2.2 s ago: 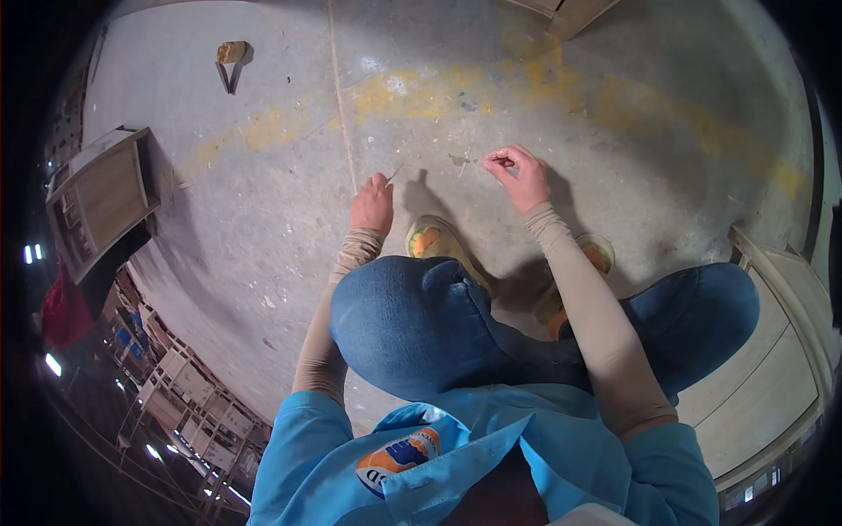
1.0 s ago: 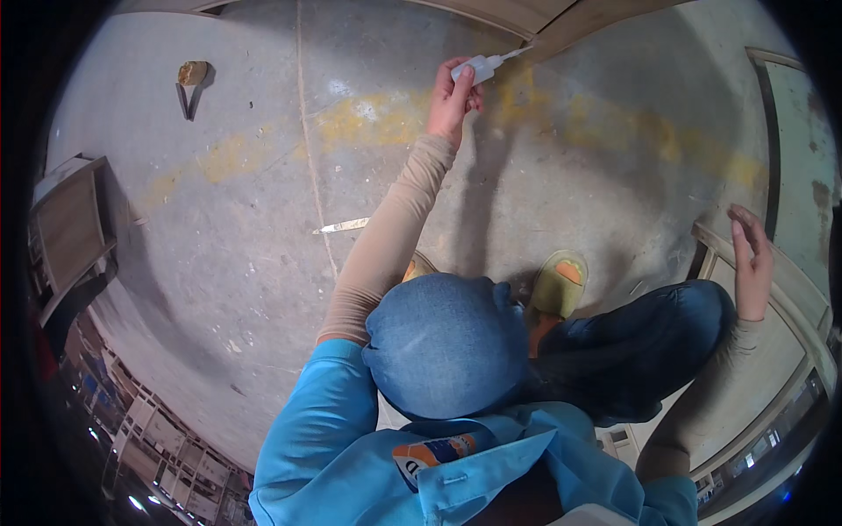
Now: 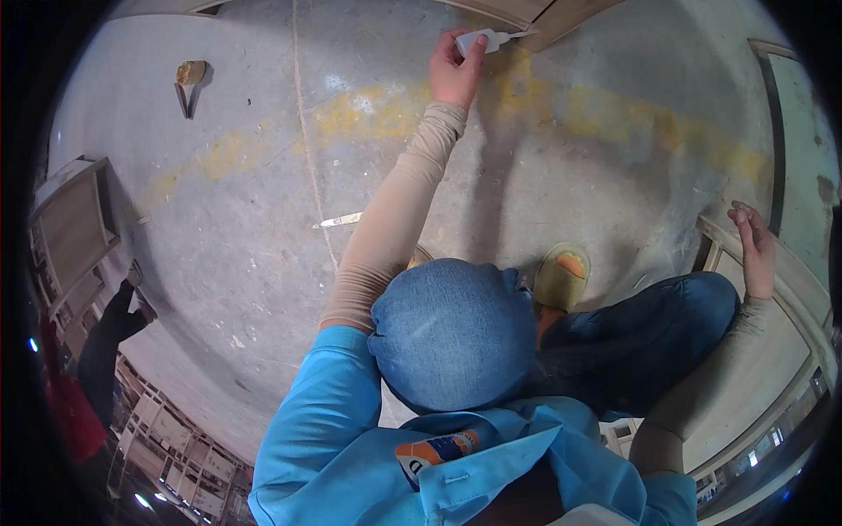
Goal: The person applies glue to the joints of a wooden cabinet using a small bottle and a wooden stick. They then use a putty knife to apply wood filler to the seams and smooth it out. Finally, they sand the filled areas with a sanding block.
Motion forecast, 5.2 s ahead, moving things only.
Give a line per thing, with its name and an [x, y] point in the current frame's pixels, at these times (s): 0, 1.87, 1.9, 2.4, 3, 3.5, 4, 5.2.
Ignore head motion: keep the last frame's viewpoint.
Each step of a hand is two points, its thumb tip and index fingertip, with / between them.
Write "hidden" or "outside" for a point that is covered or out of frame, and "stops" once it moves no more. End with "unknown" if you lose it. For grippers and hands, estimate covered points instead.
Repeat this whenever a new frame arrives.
small white glue bottle: [482, 42] [426, 89] [416, 88] [366, 103] [362, 114] [357, 148] [276, 144] [207, 228]
narrow metal putty knife: [343, 220] [343, 220] [343, 220] [343, 220] [343, 220] [343, 220] [343, 220] [454, 249]
left hand: [483, 40]/[474, 35] [419, 90]/[414, 76] [415, 96]/[405, 79] [379, 113]/[362, 94] [374, 124]/[358, 108] [368, 152]/[347, 145] [289, 141]/[272, 142] [234, 231]/[200, 203]
right hand: [741, 213]/[736, 205] [741, 214]/[735, 206] [741, 213]/[734, 206] [740, 210]/[734, 202] [737, 201]/[730, 192] [715, 192]/[710, 186] [646, 177]/[646, 172] [518, 266]/[483, 208]

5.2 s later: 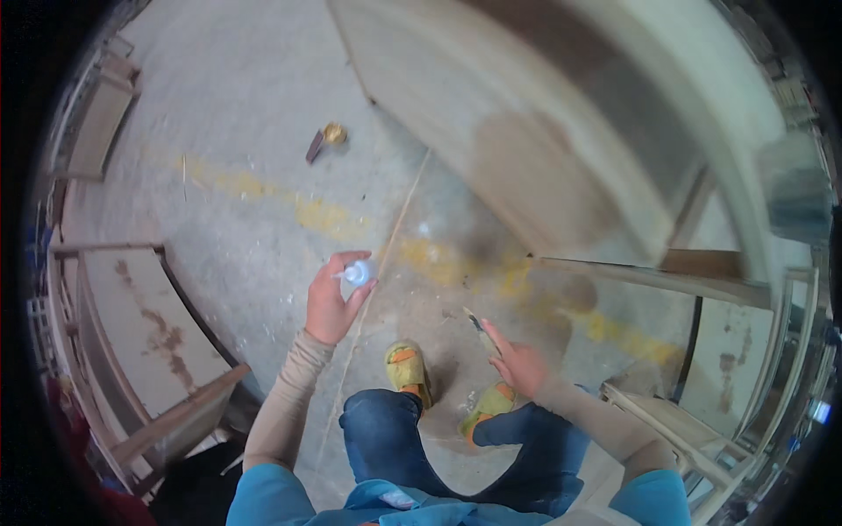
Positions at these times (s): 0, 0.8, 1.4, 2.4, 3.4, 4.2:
small white glue bottle: [358, 274] hidden hidden outside outside outside
narrow metal putty knife: [484, 337] [703, 464] hidden hidden hidden outside
metal bowl of wood powder: [796, 197] [733, 154] [748, 439] outside outside outside
right hand: [495, 362]/[489, 327] [774, 190]/[752, 190] [739, 474]/[734, 467] outside outside outside

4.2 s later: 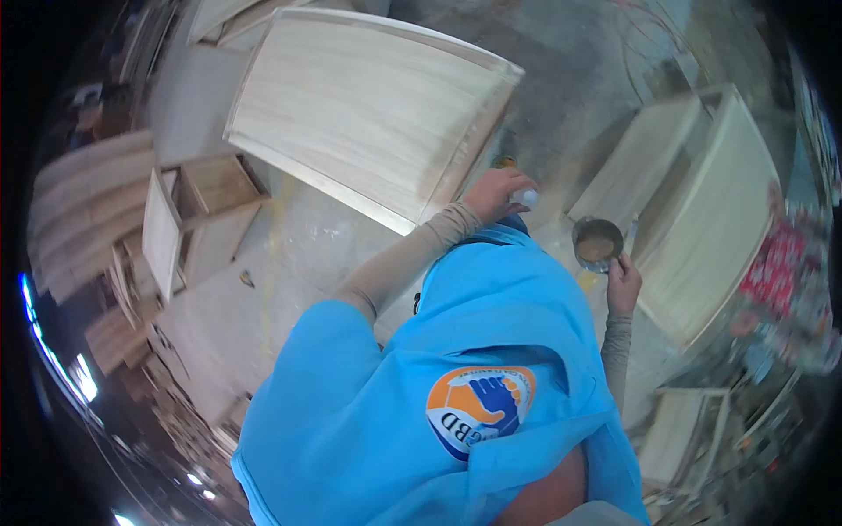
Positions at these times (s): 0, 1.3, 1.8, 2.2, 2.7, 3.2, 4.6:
small white glue bottle: [525, 197] [611, 53] outside [697, 14] [771, 70] [795, 114] [783, 96]
narrow metal putty knife: [630, 239] hidden [712, 105] [729, 104] [735, 90] [753, 77] [783, 118]
metal bowl of wood powder: [597, 245] [681, 103] [689, 96] [709, 91] [725, 70] [743, 56] [777, 94]
left hand: [524, 209]/[534, 190] [617, 62]/[614, 44] [638, 4]/outside [696, 21]/[703, 17] [769, 75]/[770, 69] [793, 116]/[796, 115] [779, 92]/[787, 100]
right hand: [614, 260]/[617, 249] [698, 111]/[691, 109] [704, 107]/[703, 110] [722, 107]/[720, 110] [733, 87]/[731, 86] [749, 70]/[747, 73] [779, 105]/[777, 108]

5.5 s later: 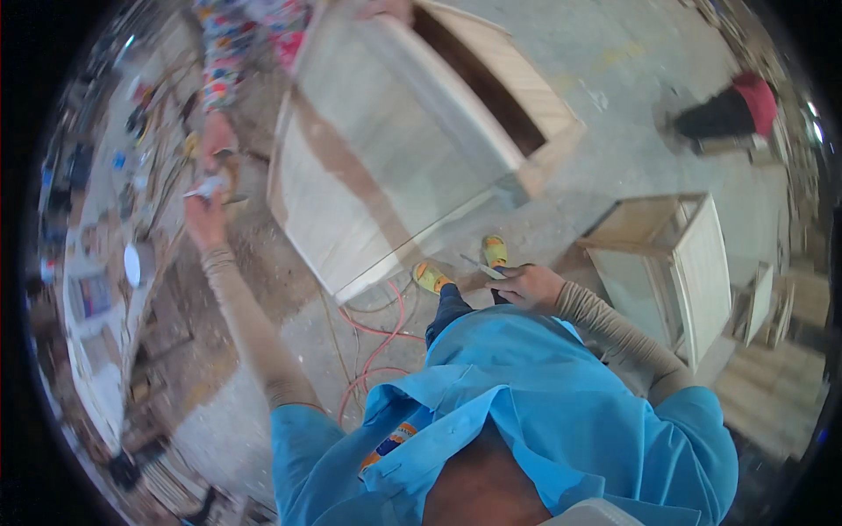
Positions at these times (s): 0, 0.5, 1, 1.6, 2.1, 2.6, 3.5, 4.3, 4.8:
narrow metal putty knife: [487, 270] [570, 266] [631, 249] [665, 173] [669, 84] [626, 67] [722, 135] [745, 195] [758, 227]
left hand: [213, 194]/[200, 190] [228, 236]/[210, 237] [487, 266]/[477, 262] [667, 175]/[665, 184] [672, 85]/[668, 89] [629, 69]/[626, 70] [717, 151]/[716, 153] [745, 194]/[745, 198] [760, 226]/[757, 228]
right hand: [500, 296]/[486, 287] [575, 290]/[568, 281] [623, 267]/[623, 252] [660, 199]/[658, 186] [671, 212]/[684, 214] [674, 202]/[687, 204] [670, 172]/[679, 193] [724, 244]/[724, 247] [735, 262]/[736, 275]

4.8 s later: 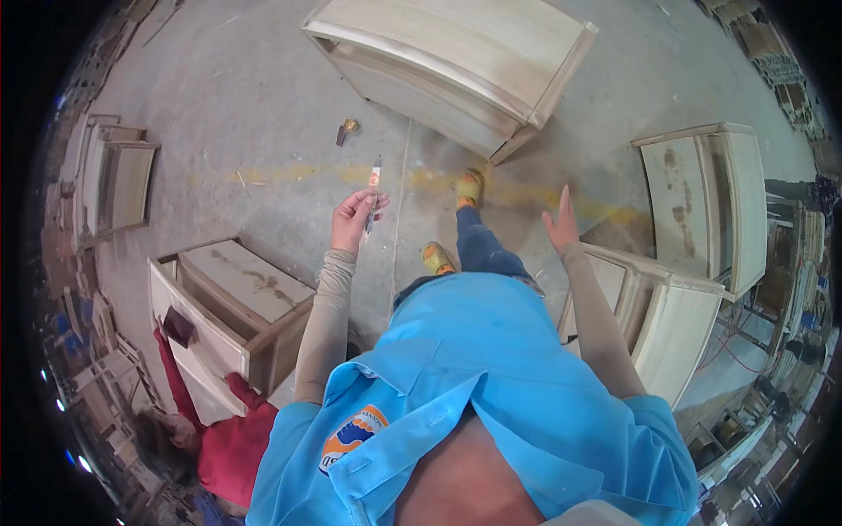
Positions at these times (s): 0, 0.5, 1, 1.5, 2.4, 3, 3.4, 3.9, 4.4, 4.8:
narrow metal putty knife: [372, 193] [338, 131] [312, 121] [289, 137] [250, 132] [242, 96] [270, 111] [346, 135] [301, 109] [256, 85]
dark red sanding block: [341, 134] [341, 134] [341, 134] [341, 134] [341, 134] [341, 134] [341, 134] [347, 136] [307, 124] [254, 82]
bag of tan wood filler: [350, 125] [350, 125] [350, 125] [350, 125] [350, 125] [350, 125] [350, 125] [355, 127] [332, 121] [268, 80]
left hand: [369, 197]/[375, 190] [339, 136]/[333, 125] [311, 127]/[309, 114] [286, 144]/[289, 140] [250, 133]/[247, 127] [247, 96]/[250, 98] [272, 113]/[275, 114] [346, 139]/[345, 139] [308, 127]/[306, 127] [258, 86]/[261, 83]
right hand: [544, 212]/[567, 186] [534, 139]/[538, 144] [553, 147]/[541, 151] [503, 129]/[517, 104] [490, 141]/[504, 103] [438, 150]/[460, 130] [324, 156]/[339, 135] [356, 135]/[354, 125] [333, 126]/[332, 117] [267, 86]/[272, 73]

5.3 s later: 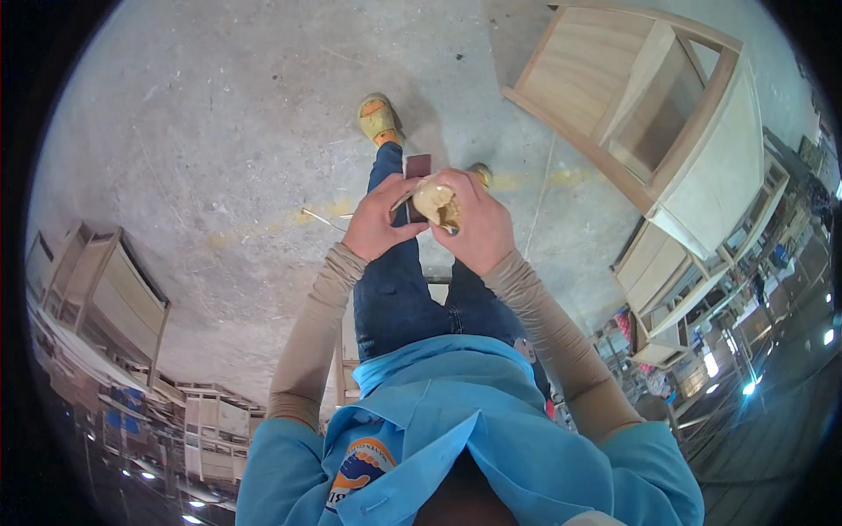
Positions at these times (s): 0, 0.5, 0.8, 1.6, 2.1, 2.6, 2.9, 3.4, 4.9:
narrow metal putty knife: [404, 197] [382, 157] [427, 102] outside hidden hidden hidden hidden hidden
dark red sanding block: [417, 181] [392, 133] [439, 74] outside hidden hidden hidden hidden hidden
bag of tan wood filler: [437, 203] [410, 178] [466, 128] outside hidden hidden hidden hidden hidden
left hand: [420, 223]/[424, 181] [395, 206]/[401, 145] [431, 166]/[446, 92] outside unknown
right hand: [438, 222]/[445, 180] [412, 206]/[415, 156] [457, 159]/[474, 92] outside unknown

